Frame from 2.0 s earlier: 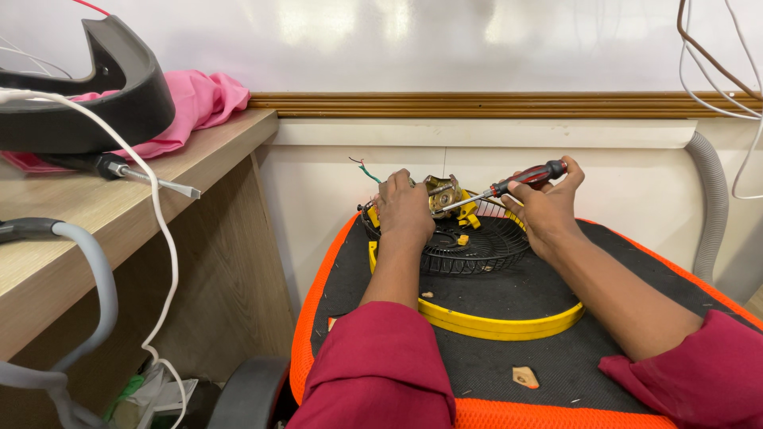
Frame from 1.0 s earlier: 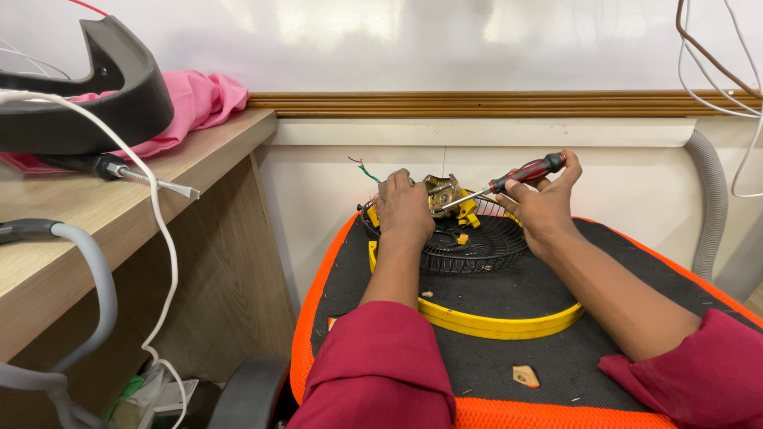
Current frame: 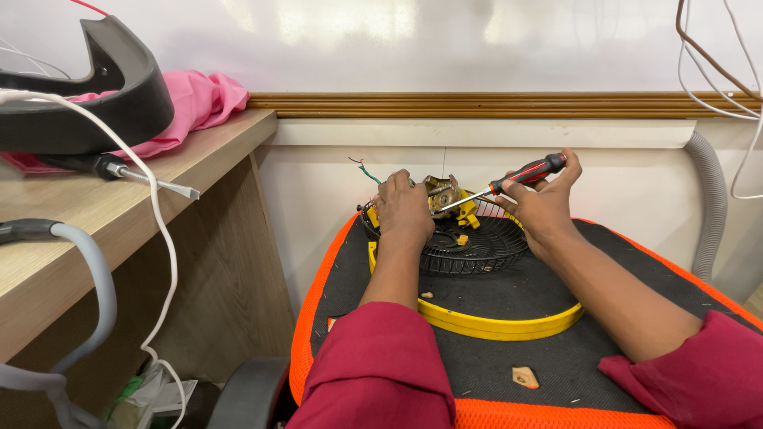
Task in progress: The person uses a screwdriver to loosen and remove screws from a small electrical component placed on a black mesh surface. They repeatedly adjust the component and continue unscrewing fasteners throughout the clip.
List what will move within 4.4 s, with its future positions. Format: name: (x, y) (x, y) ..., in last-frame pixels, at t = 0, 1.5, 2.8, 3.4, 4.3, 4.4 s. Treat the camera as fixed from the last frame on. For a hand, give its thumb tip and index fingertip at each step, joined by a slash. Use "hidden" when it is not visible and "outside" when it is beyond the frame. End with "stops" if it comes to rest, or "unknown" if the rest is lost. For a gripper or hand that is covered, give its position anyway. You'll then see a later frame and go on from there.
right hand: (507, 187)/(563, 151) (509, 182)/(560, 159) (515, 182)/(559, 158) (515, 183)/(556, 161) (515, 184)/(554, 170) (515, 187)/(552, 169)

